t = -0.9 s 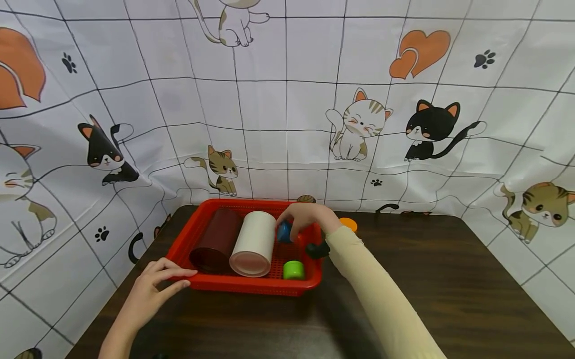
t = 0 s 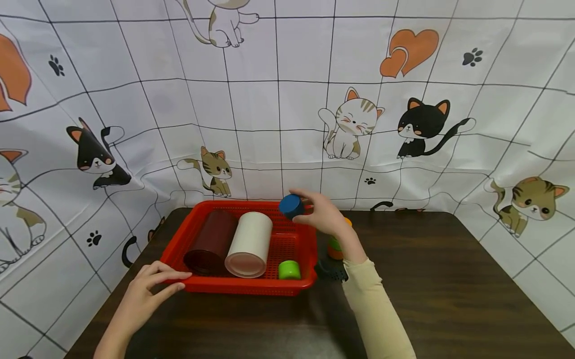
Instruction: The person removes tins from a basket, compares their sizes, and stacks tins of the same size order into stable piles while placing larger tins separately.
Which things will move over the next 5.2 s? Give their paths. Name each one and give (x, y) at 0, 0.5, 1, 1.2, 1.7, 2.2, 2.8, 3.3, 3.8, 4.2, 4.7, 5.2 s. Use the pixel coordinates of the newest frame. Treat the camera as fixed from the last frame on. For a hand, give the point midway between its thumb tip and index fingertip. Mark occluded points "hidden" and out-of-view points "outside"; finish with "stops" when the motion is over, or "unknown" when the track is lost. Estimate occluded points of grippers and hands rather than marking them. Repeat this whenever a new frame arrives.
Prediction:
small blue tin: (292, 207) (319, 197) (329, 199) (333, 200) (340, 207) (342, 210) (342, 214) stops
right hand: (288, 205) (316, 196) (325, 198) (329, 199) (336, 206) (339, 209) (340, 212) stops

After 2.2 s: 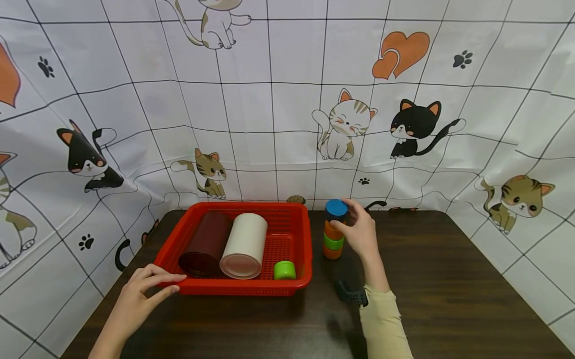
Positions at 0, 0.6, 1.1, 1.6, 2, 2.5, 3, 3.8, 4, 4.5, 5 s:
right hand: (333, 209) (335, 212) (334, 214) (335, 215) (335, 214) (335, 215) (335, 215) (336, 212) (335, 205) (307, 196) (279, 209)

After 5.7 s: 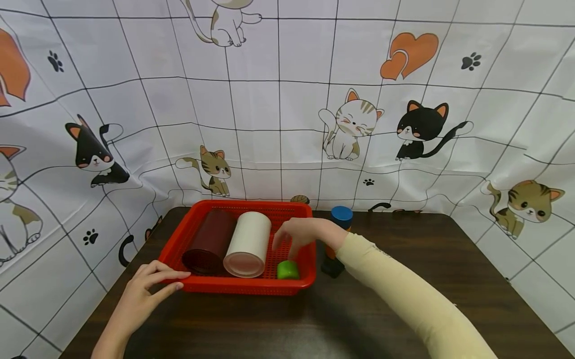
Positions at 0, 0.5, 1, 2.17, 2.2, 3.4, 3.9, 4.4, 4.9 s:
small green tin: (287, 270) (287, 270) (288, 271) (283, 270) (283, 269) (290, 232) (304, 213) (328, 198) (340, 199)
right hand: (278, 253) (279, 264) (281, 270) (279, 268) (279, 267) (282, 230) (295, 211) (318, 197) (330, 197)

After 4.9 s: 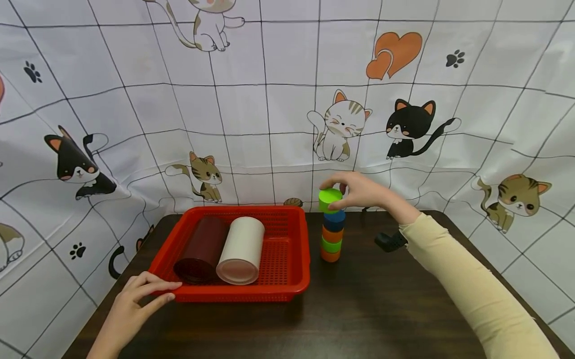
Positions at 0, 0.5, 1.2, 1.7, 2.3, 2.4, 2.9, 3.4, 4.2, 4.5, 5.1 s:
right hand: (321, 199) (326, 204) (328, 205) (328, 205) (328, 206) (329, 206) (329, 206) (328, 206) (317, 199) (300, 200) (248, 218)

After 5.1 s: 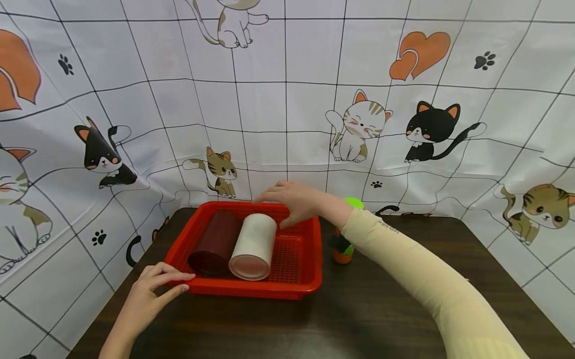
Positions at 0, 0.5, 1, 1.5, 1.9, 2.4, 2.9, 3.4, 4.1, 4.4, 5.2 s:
large white tin: (253, 246) (253, 246) (253, 248) (254, 248) (263, 247) (265, 248) (265, 248) (265, 244) (270, 230) (274, 218) (310, 238)
right hand: (263, 216) (248, 239) (245, 256) (246, 260) (251, 261) (253, 262) (252, 260) (246, 253) (255, 223) (265, 208) (308, 222)

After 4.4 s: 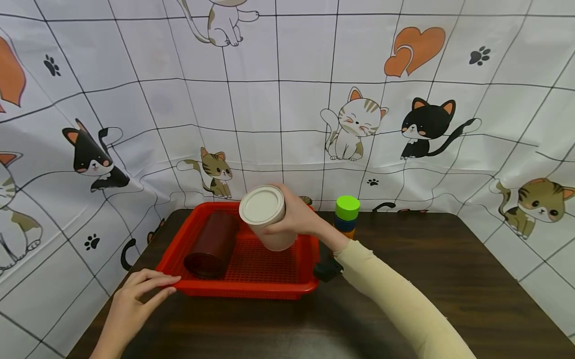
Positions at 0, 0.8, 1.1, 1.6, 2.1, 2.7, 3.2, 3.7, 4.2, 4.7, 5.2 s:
large white tin: (270, 218) (306, 238) (331, 245) (380, 246) (397, 239) (393, 239) (390, 241) stops
right hand: (260, 208) (303, 222) (330, 229) (382, 229) (399, 223) (393, 223) (392, 226) stops

